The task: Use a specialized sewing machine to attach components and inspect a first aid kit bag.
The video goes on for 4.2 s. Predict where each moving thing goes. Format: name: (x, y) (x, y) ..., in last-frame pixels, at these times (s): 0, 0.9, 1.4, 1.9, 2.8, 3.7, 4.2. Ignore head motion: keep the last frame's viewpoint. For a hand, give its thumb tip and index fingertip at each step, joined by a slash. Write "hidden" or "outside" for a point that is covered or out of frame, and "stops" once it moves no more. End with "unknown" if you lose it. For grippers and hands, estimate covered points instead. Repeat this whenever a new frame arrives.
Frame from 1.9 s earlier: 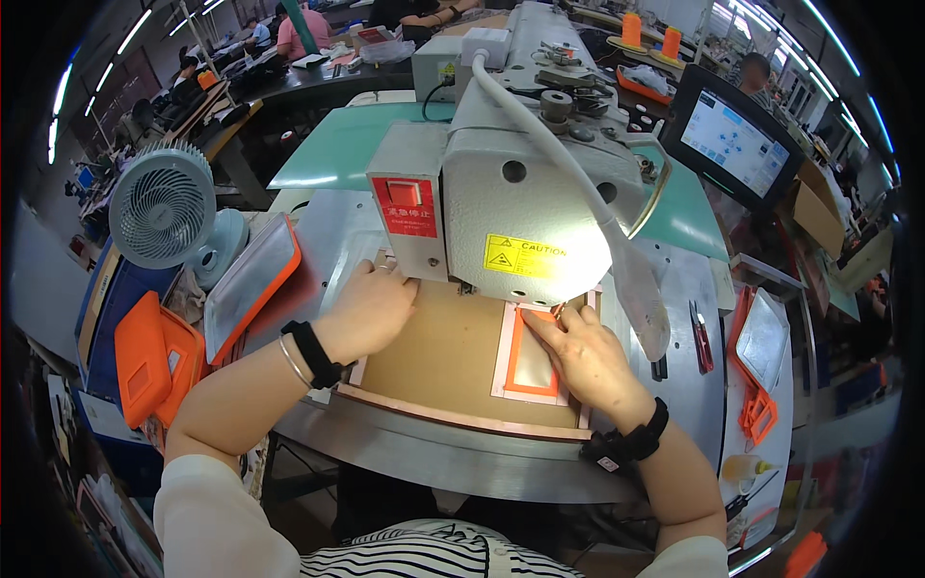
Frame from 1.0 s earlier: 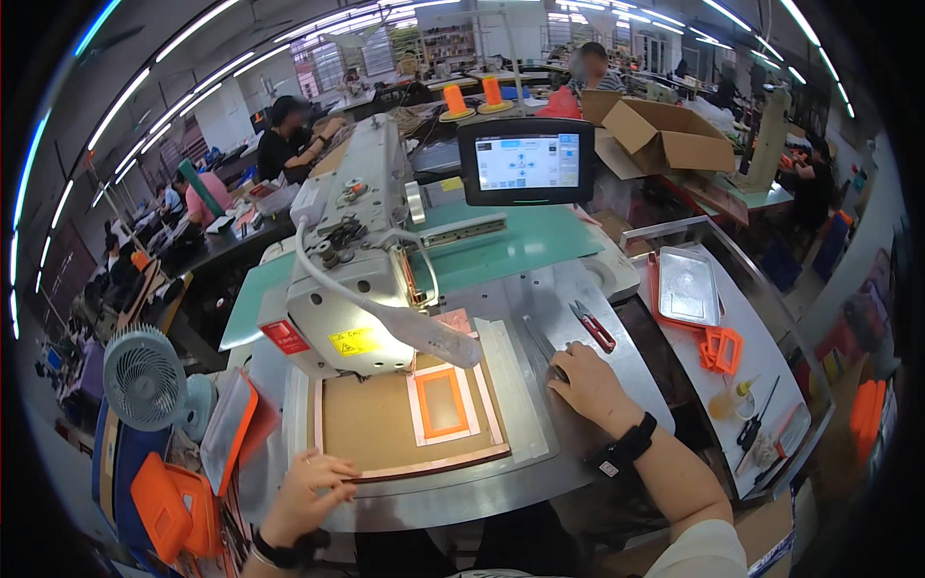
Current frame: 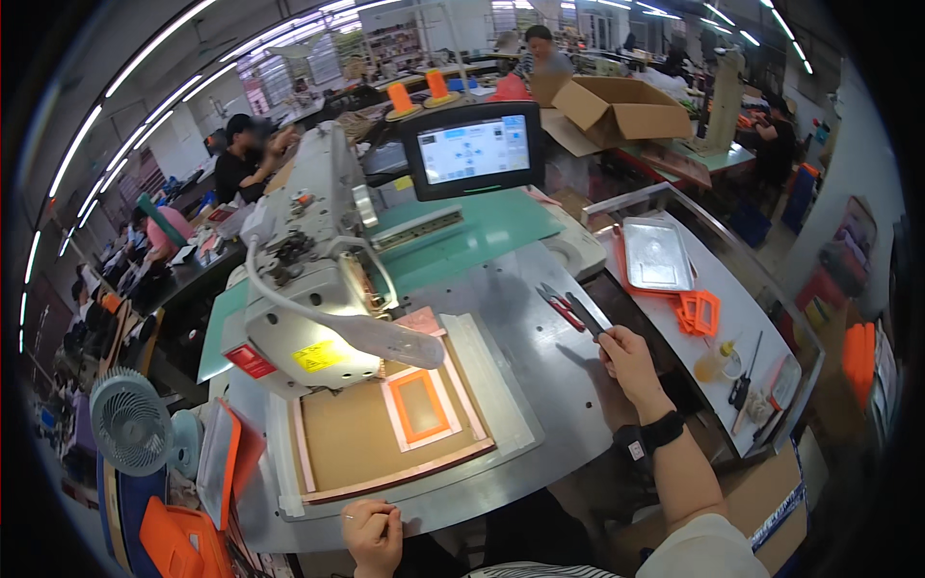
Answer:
orange case shell with silver lining: (218, 462) (218, 462) (218, 462) (218, 462) (217, 463) (335, 488) (368, 414)
dark flat utility knife: (585, 315) (570, 298) (344, 529) (244, 563) hidden (231, 564) (231, 564)
red thread snips: (561, 306) (610, 260) (427, 443) (258, 559) hidden hidden hidden
left hand: (396, 512)/(391, 519) (416, 501)/(405, 509) (370, 528)/(378, 511) (263, 568)/(231, 558) (219, 517)/(209, 509) (273, 536)/(264, 519) (300, 467)/(290, 446)
right hand: (601, 336)/(596, 348) (592, 305)/(600, 295) (395, 550)/(386, 533) outside/(375, 568) (463, 540)/(464, 532) (446, 503)/(419, 477) (461, 414)/(441, 385)

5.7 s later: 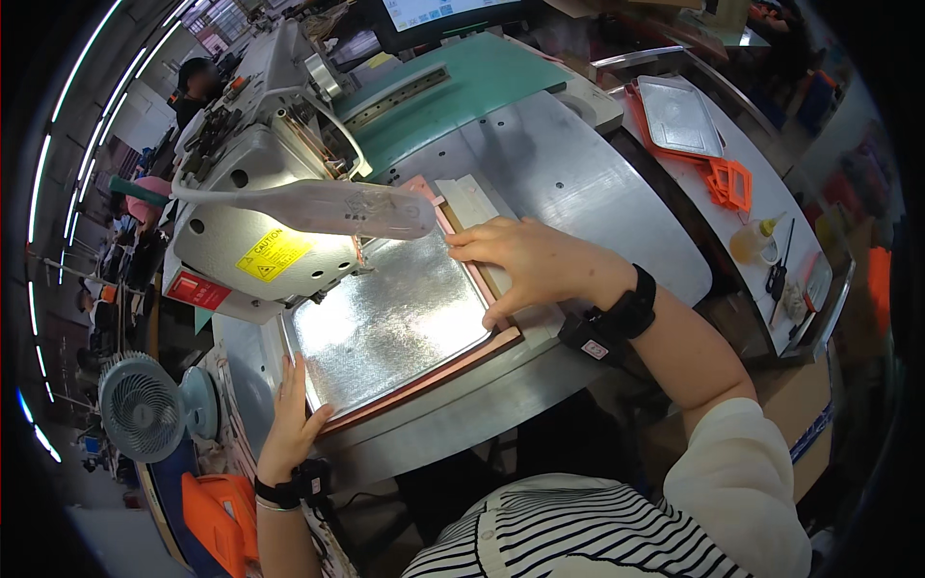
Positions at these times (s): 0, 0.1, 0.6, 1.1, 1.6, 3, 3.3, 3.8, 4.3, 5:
orange case shell with silver lining: (387, 318) (389, 321) (392, 314) (394, 316) (394, 311) (389, 326) (384, 329) (394, 321) (410, 314) (378, 330)
left hand: (329, 410)/(296, 359) (330, 409)/(298, 358) (335, 417)/(298, 353) (338, 423)/(295, 349) (340, 428)/(294, 351) unknown

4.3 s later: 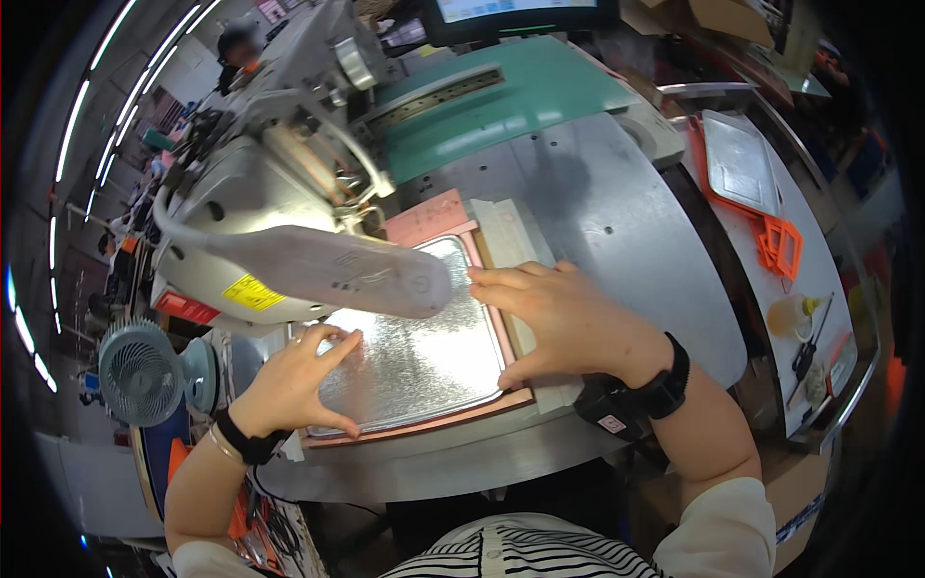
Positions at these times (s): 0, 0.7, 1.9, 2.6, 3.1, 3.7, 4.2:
orange case shell with silver lining: (412, 351) (381, 358) (416, 338) (401, 342) (386, 354) stops
left hand: (357, 435)/(354, 341) (365, 409)/(374, 321) (384, 416)/(395, 306) (380, 423)/(386, 311) (364, 435)/(374, 323) unknown
right hand: (511, 378)/(481, 294) (517, 384)/(487, 283) (526, 374)/(497, 265) (533, 367)/(480, 279) (514, 384)/(481, 289) (505, 388)/(473, 295) (512, 390)/(480, 291)

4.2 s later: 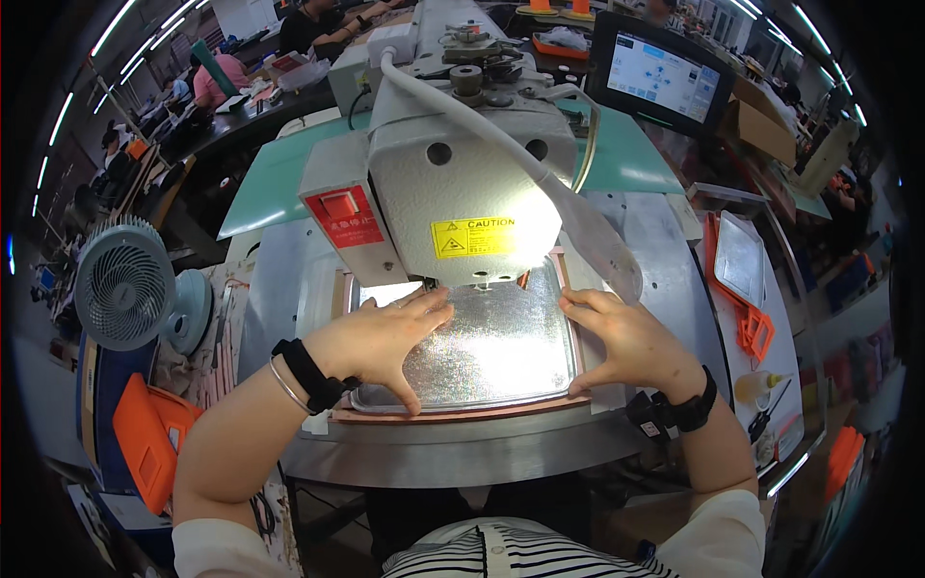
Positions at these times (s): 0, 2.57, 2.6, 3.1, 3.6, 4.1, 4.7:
orange case shell with silver lining: (465, 341) (423, 317) (423, 317) (425, 313) (429, 308) (448, 307) (458, 308)
left hand: (411, 416)/(445, 309) (361, 370)/(399, 282) (361, 367)/(400, 282) (362, 355)/(391, 285) (366, 336)/(387, 284) (375, 337)/(400, 276) (403, 334)/(424, 266)
right hand: (579, 390)/(569, 305) (521, 349)/(519, 283) (520, 348)/(518, 283) (522, 325)/(522, 268) (527, 307)/(527, 262) (542, 305)/(542, 252) (561, 309)/(560, 256)

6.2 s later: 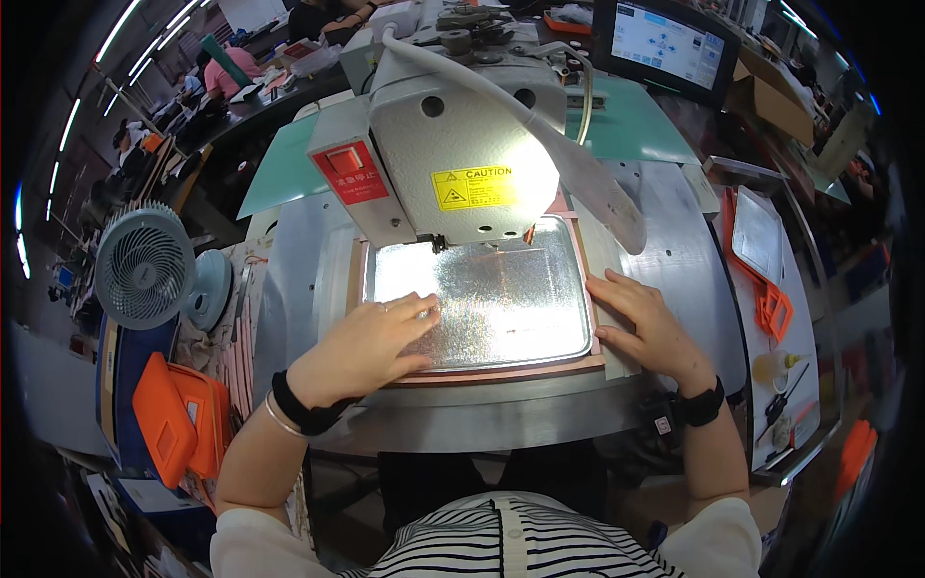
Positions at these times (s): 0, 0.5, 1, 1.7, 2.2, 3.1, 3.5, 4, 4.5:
orange case shell with silver lining: (477, 299) (469, 298) (441, 299) (407, 308) (391, 275) (257, 338) (371, 357) (418, 380) (442, 373)
left hand: (419, 363)/(432, 313) (409, 366)/(416, 354) (373, 370)/(380, 364) (334, 373)/(328, 354) (279, 279)/(275, 213) (189, 434)/(155, 382) (298, 453)/(268, 404) (363, 488)/(333, 439) (389, 491)/(364, 438)
right hand: (599, 337)/(593, 285) (590, 357)/(589, 299) (555, 361)/(553, 305) (512, 362)/(509, 308) (504, 361)/(501, 311) (416, 366)/(420, 331) (529, 330)/(537, 322) (557, 280)/(562, 258) (584, 238)/(589, 244)

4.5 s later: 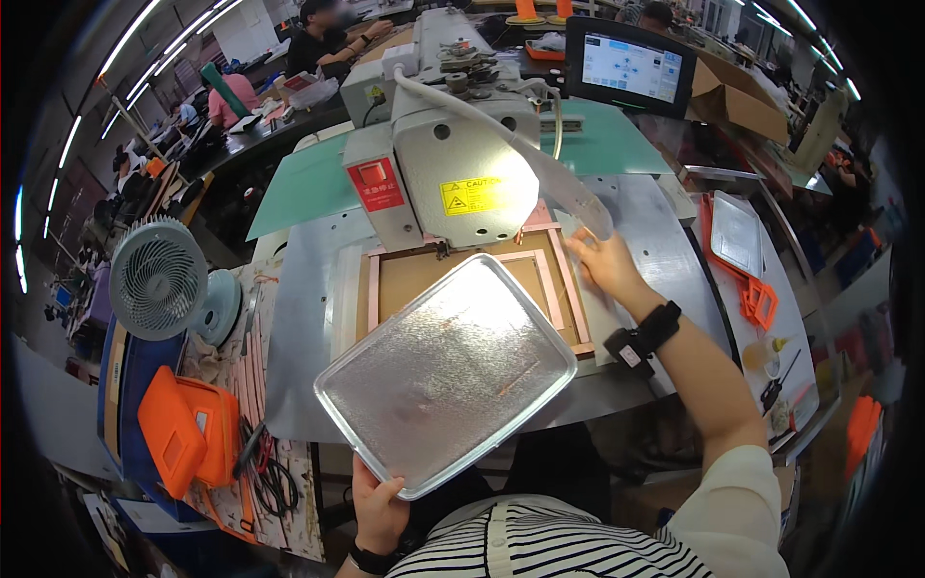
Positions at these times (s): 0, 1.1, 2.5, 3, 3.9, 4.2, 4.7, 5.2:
orange case shell with silver lining: (445, 373) (348, 402) (298, 318) (251, 319) (331, 298) (310, 321) (364, 405) (341, 362)
left hand: (399, 487)/(374, 438) (270, 473)/(258, 438) (243, 452)/(233, 426) (254, 453)/(227, 443) (255, 430)/(242, 396) (254, 440)/(235, 409) (263, 407)/(253, 377) (374, 478)/(305, 425)
right hand: (567, 245)/(572, 250) (505, 424)/(509, 412) (538, 233)/(544, 227) (482, 327)/(472, 297) (549, 231)/(547, 237) (541, 246)/(541, 255) (488, 379)/(473, 364) (454, 441)/(454, 410)

